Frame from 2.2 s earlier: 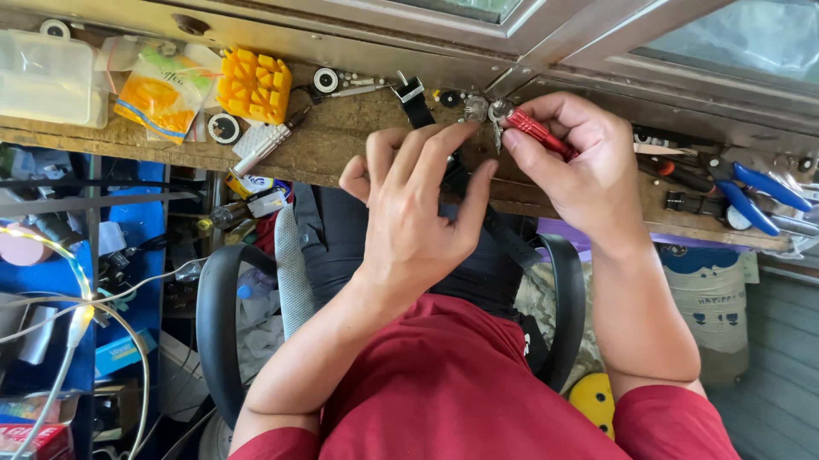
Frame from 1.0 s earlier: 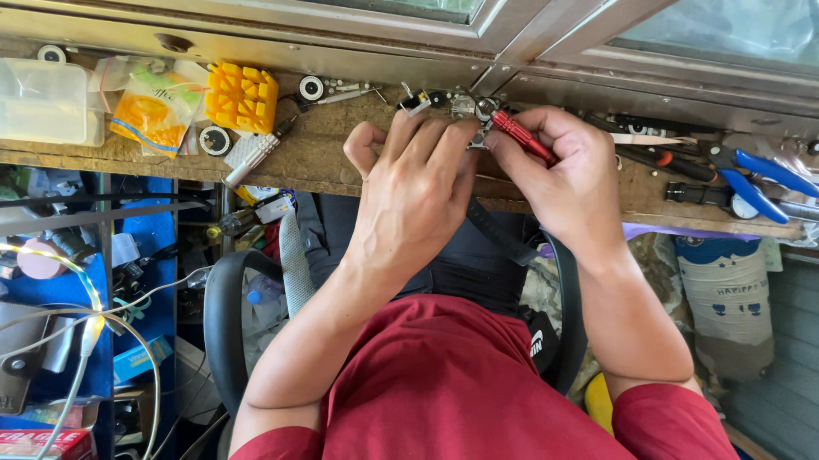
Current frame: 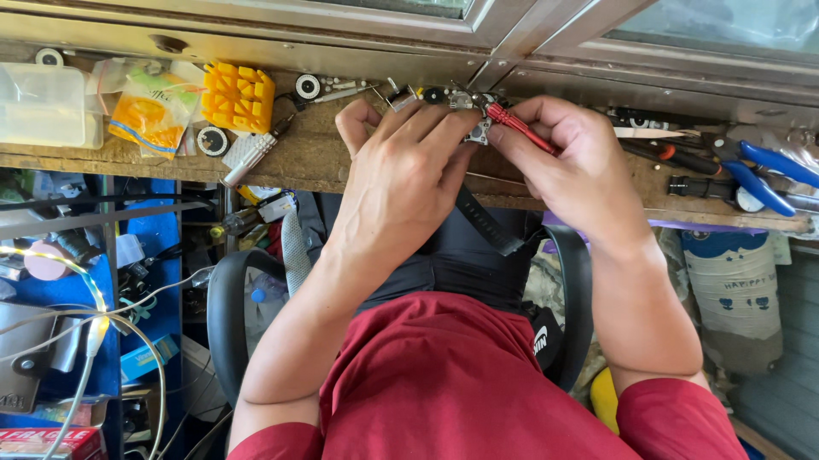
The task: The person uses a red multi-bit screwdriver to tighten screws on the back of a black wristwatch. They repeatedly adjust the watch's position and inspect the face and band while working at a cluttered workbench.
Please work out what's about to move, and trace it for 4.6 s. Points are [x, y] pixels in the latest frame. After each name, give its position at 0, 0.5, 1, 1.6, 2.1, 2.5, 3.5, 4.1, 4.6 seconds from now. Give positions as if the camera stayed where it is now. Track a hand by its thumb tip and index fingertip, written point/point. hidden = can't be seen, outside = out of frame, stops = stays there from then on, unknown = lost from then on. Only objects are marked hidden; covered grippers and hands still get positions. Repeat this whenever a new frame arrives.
red multi-bit screwdriver: [518, 126] [515, 116] [515, 115] [515, 143] [529, 132] [527, 128] [531, 129] stops
black wristwatch: [470, 207] [461, 194] [445, 174] [451, 164] [447, 161] [444, 163] [436, 160] [434, 155] [429, 153]
left hand: [462, 148]/[476, 124] [476, 142]/[482, 117] [475, 144]/[481, 112] [469, 141]/[474, 115] [472, 143]/[483, 118] [477, 146]/[489, 122] [472, 141]/[484, 128] [476, 140]/[491, 114] [477, 141]/[490, 109]
right hand: [491, 128]/[499, 142] [502, 127]/[495, 138] [504, 130]/[495, 137] [491, 150]/[498, 147] [501, 134]/[503, 131] [499, 129]/[501, 137] [503, 134]/[504, 128] [508, 133]/[505, 132] [512, 131]/[509, 134]

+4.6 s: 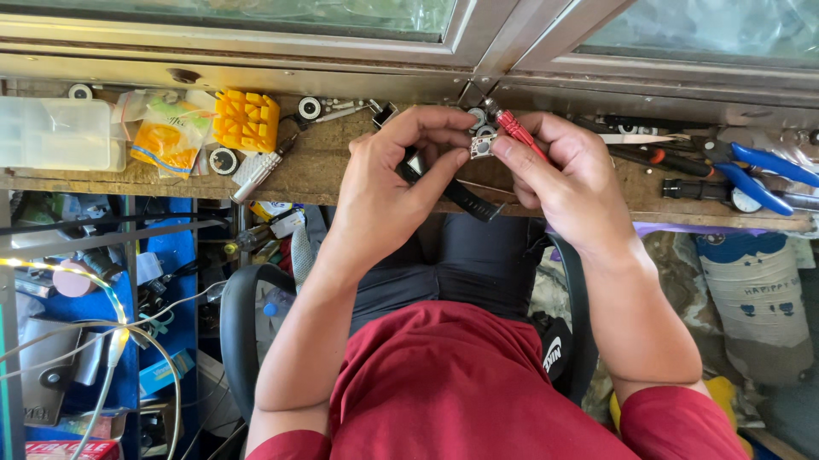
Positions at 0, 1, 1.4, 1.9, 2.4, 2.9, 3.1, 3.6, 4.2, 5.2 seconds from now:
red multi-bit screwdriver: [520, 134] [543, 138] [546, 138] [532, 151] [503, 166] [512, 157] [510, 156] [493, 145] [469, 146] [444, 163]
black wristwatch: [412, 165] [455, 195] [393, 129] [393, 129] [393, 129] [393, 129] [393, 129] [393, 129] [391, 158] [342, 172]
small silver watch movement: [482, 146] [499, 140] [499, 138] [485, 146] [453, 160] [454, 164] [449, 164] [438, 159] [428, 155] [404, 165]
left hand: [463, 153]/[473, 123] [423, 166]/[465, 112] [437, 143]/[460, 112] [430, 150]/[435, 135] [442, 172]/[433, 142] [458, 190]/[428, 148] [458, 187]/[428, 153] [446, 175]/[430, 154] [401, 181]/[379, 156] [435, 201]/[347, 136]
right hand: [499, 143]/[497, 145] [515, 141]/[520, 141] [516, 139]/[522, 138] [500, 149]/[519, 134] [476, 165]/[485, 154] [482, 167]/[489, 150] [475, 163]/[488, 152] [452, 161]/[463, 145] [438, 160]/[455, 147] [424, 175]/[437, 168]

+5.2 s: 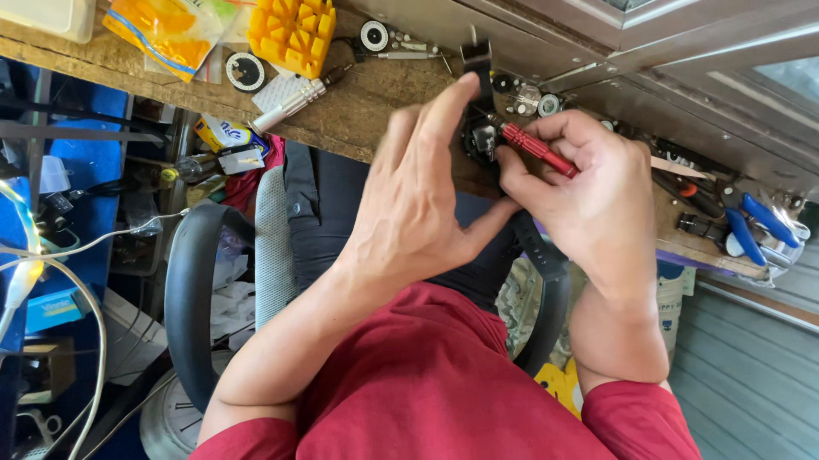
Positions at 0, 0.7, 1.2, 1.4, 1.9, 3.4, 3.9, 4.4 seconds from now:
red multi-bit screwdriver: [535, 148] [526, 134] [527, 129] [537, 127] [539, 135] [535, 132] [605, 144] [590, 149]
black wristwatch: [481, 135] [480, 131] [479, 132] [487, 131] [505, 125] [510, 122] [556, 111] [582, 100]
small silver watch movement: [485, 138] [483, 140] [482, 139] [487, 140] [489, 137] hidden [517, 127] [524, 122]
left hand: [519, 189]/[462, 87] [530, 185]/[477, 67] [539, 179]/[479, 87] [538, 180]/[476, 116] [538, 175]/[478, 115] [537, 182]/[490, 134] [544, 180]/[505, 126] [552, 180]/[518, 112]
right hand: [505, 155]/[523, 151] [500, 144]/[516, 143] [496, 137]/[514, 141] [496, 132]/[522, 140] [499, 142]/[517, 136] [503, 141]/[515, 139] [587, 145]/[591, 143] [549, 145]/[588, 146]

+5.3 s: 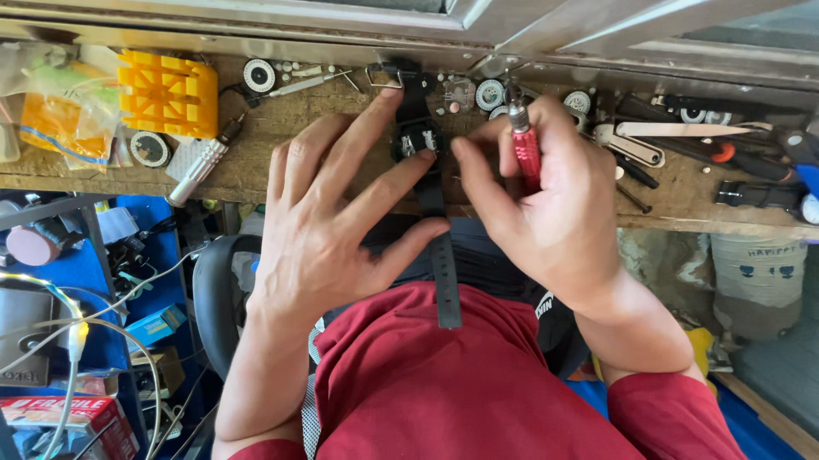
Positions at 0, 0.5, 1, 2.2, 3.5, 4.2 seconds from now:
red multi-bit screwdriver: [526, 147] [583, 160] [614, 172] [583, 173] [536, 174] [530, 177]
left hand: [448, 218]/[428, 160] [446, 222]/[425, 156] [441, 219]/[426, 157] [436, 216]/[422, 159] [431, 217]/[413, 158] [429, 217]/[414, 159]
right hand: [460, 142]/[520, 169] [570, 166]/[592, 105] [620, 172]/[612, 160] [591, 171]/[584, 159] [534, 175]/[544, 154] [527, 178]/[536, 158]

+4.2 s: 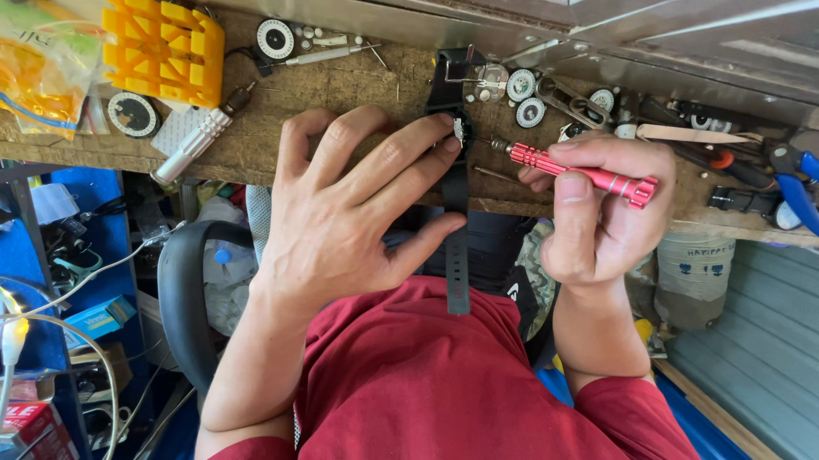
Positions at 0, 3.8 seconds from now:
red multi-bit screwdriver: [573, 172] [516, 129]
right hand: [574, 173]/[578, 153] [620, 156]/[717, 151]

